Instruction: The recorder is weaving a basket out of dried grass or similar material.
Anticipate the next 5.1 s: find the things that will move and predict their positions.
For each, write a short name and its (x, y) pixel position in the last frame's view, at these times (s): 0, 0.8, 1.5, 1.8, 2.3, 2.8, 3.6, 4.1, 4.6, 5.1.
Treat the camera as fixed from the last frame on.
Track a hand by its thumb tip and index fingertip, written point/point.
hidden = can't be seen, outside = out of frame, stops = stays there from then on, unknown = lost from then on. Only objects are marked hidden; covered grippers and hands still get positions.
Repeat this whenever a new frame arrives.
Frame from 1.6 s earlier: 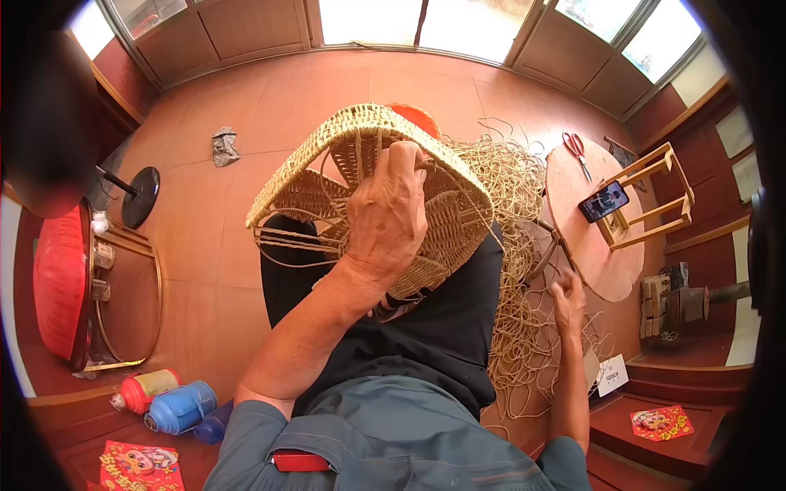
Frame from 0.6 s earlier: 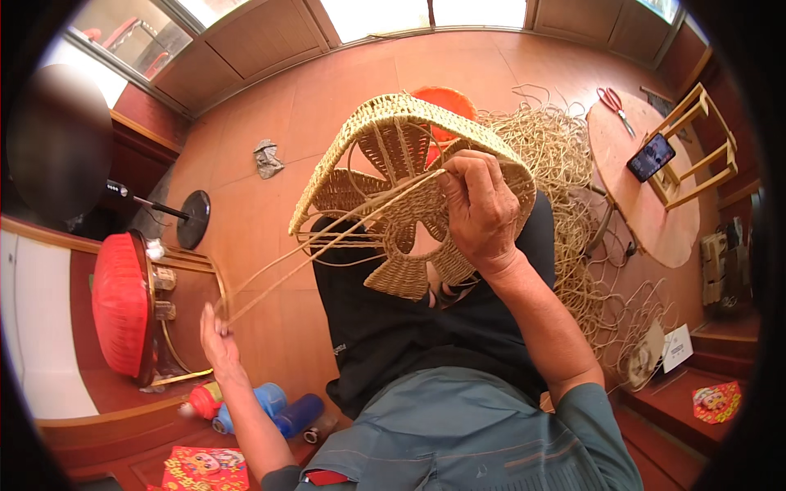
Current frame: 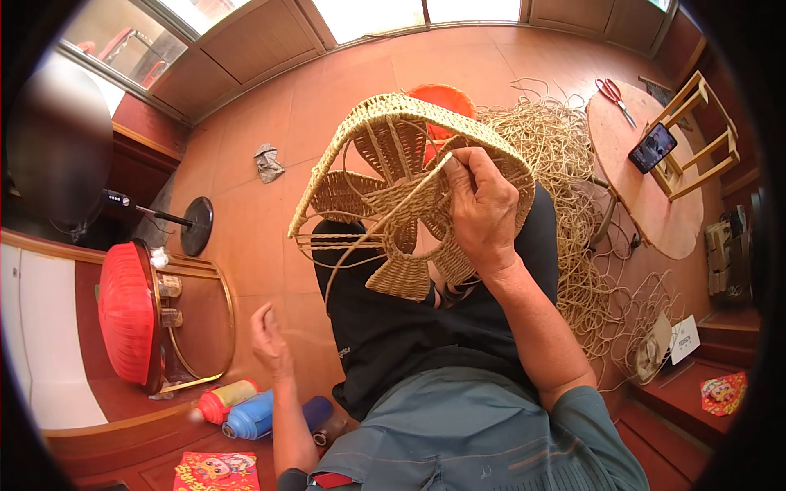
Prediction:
straw weaving strand: (381, 222) (449, 166) (435, 182) (444, 177) (448, 176) (462, 180) (292, 244) (294, 315) (314, 261) (344, 234)
left hand: (273, 318)/(268, 309) (429, 159)/(423, 153) (375, 192)/(373, 183) (362, 175)/(360, 167) (383, 152)/(371, 146) (375, 191)/(366, 171) (206, 292)/(196, 286) (226, 376)/(227, 380) (294, 327)/(294, 325) (324, 252)/(321, 232)
right hand: (446, 162)/(451, 159) (439, 174)/(438, 167) (445, 194)/(450, 171) (424, 204)/(407, 175) (415, 220)/(404, 170) (412, 213)/(402, 179) (365, 203)/(377, 200) (360, 189)/(365, 182) (349, 188)/(320, 145) (360, 194)/(345, 155)

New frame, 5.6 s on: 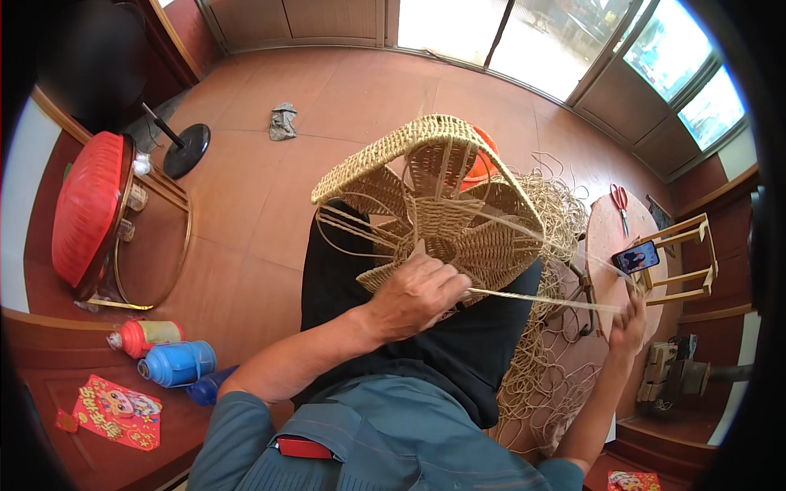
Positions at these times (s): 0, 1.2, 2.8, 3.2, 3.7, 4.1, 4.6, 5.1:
straw weaving strand: (547, 300) (279, 225) (433, 167) (444, 178) (509, 129) (438, 129) (458, 154) (554, 226)
left hand: (463, 296)/(459, 286) (227, 240)/(223, 241) (389, 217)/(395, 205) (400, 202)/(409, 189) (431, 201)/(441, 192) (440, 200)/(446, 189) (443, 202)/(451, 190) (484, 198)/(484, 194)
right hand: (636, 294)/(637, 282) (398, 192)/(407, 188) (458, 191)/(460, 182) (484, 198)/(490, 198) (527, 176)/(538, 167) (475, 197)/(494, 150) (486, 193)/(503, 155) (649, 274)/(650, 270)

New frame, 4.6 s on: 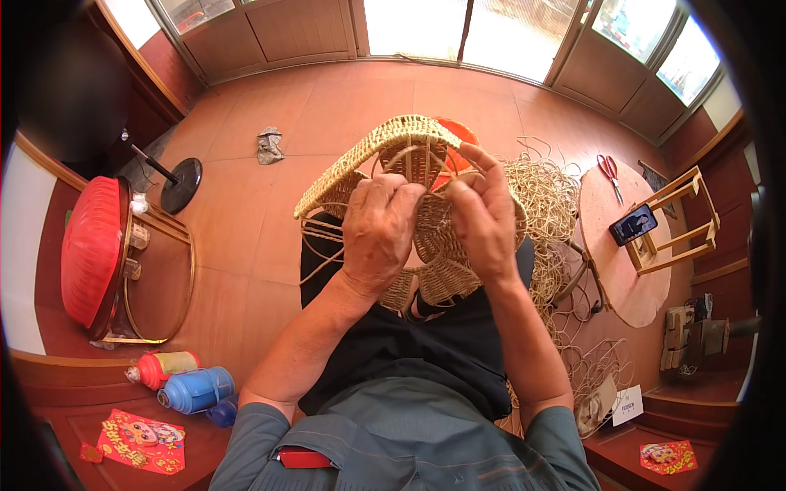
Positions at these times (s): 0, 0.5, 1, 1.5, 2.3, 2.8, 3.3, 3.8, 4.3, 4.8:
woven straw basket: (413, 210) (416, 207) (411, 207) (434, 214) (436, 215) (436, 214) (440, 215) (419, 207) (420, 209) (428, 211)
straw weaving strand: (424, 150) (543, 206) (560, 252) (473, 192) (498, 230) (499, 204) (490, 200) (428, 185) (458, 176) (463, 193)
left hand: (417, 199)/(422, 186) (458, 189)/(456, 184) (462, 186)/(461, 178) (452, 180)/(452, 169) (429, 176)/(445, 147) (432, 175)/(451, 130) (435, 178)/(434, 151) (406, 180)/(406, 160) (414, 140)/(413, 123) (404, 166)/(399, 156)
right hand: (456, 183)/(469, 143) (648, 239)/(648, 234) (631, 315)/(627, 320) (478, 239)/(482, 201) (439, 189)/(437, 176) (441, 188)/(445, 174) (442, 194)/(455, 184) (445, 202)/(442, 181) (419, 222)/(419, 182) (417, 216)/(417, 186)

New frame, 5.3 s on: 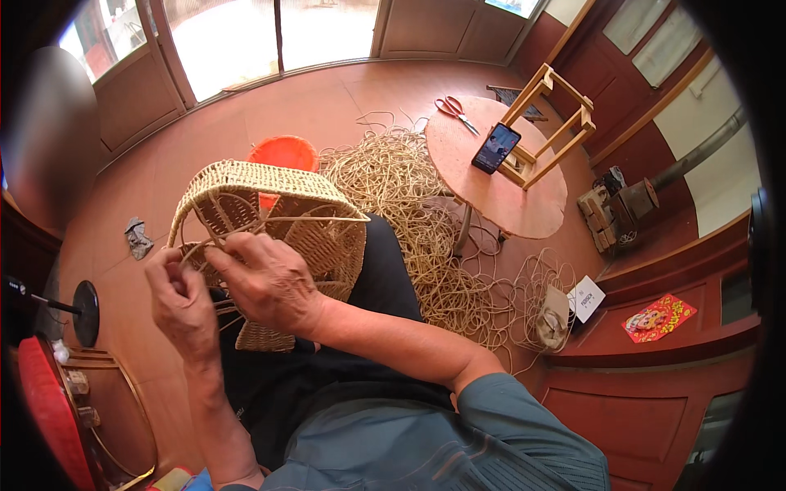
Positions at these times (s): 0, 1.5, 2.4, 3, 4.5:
woven straw basket: (270, 248) (268, 249) (249, 256) (241, 260) (240, 258)
straw weaving strand: (258, 222) (166, 305) (176, 307) (227, 235) (293, 192)
left hand: (184, 264)/(176, 255) (168, 338)/(170, 333) (186, 331)/(183, 323) (212, 261)/(209, 247) (262, 228)/(260, 215)
right hand: (230, 273)/(213, 250) (185, 252)/(184, 241) (192, 248)/(174, 209) (249, 217)/(242, 215) (327, 178)/(321, 155)

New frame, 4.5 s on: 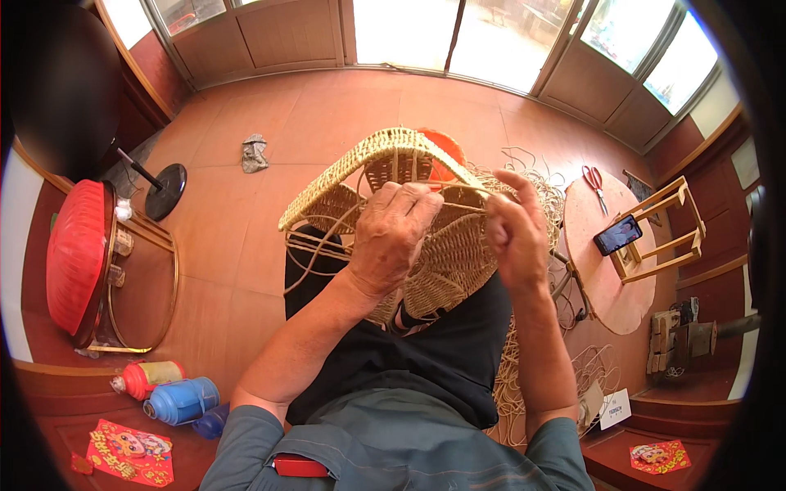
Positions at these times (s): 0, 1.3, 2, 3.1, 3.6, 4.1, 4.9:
woven straw basket: (395, 223) (403, 219) (400, 222) (406, 222) (418, 226) stops
straw weaving strand: (467, 191) (532, 294) (448, 201) (439, 183) (448, 192) (425, 189) (238, 213)
left hand: (429, 208)/(436, 197) (443, 188)/(441, 173) (401, 206)/(397, 198) (390, 160)/(395, 151) (386, 167)/(391, 156) (370, 183)/(362, 167) (181, 235)/(179, 221)
right hand: (504, 196)/(503, 173) (557, 281)/(559, 275) (474, 234)/(476, 214) (385, 238)/(399, 187) (380, 238)/(398, 185) (386, 229)/(399, 189) (349, 208)/(359, 213)

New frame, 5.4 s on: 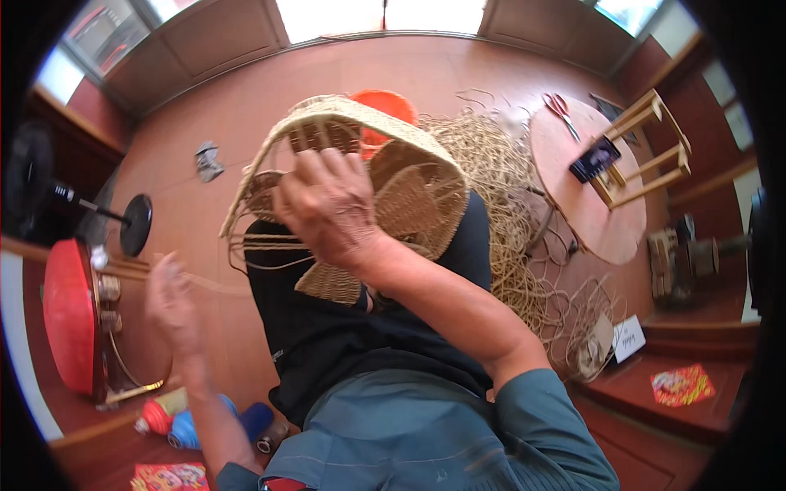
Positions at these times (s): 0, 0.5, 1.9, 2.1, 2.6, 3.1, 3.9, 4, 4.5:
woven straw basket: (349, 196) (361, 195) (336, 203) (335, 204) (329, 203) (326, 204) (334, 201) (329, 202) (333, 194)
straw weaving strand: (221, 287) (273, 168) (298, 182) (295, 184) (309, 186) (338, 174) (370, 72) (350, 80) (355, 79)
left hand: (174, 283)/(172, 263) (261, 191)/(266, 166) (291, 193)/(286, 156) (292, 192)/(286, 157) (302, 188)/(294, 163) (311, 194)/(303, 174) (330, 162)/(326, 160) (331, 166)/(327, 157) (332, 178)/(329, 164)
right hand: (281, 191)/(297, 196) (284, 191)/(294, 191) (323, 190)/(316, 178) (324, 190)/(316, 178) (319, 179)/(324, 178) (374, 184)/(386, 180) (413, 85)/(431, 71) (387, 140)/(390, 118) (338, 170)/(332, 85)

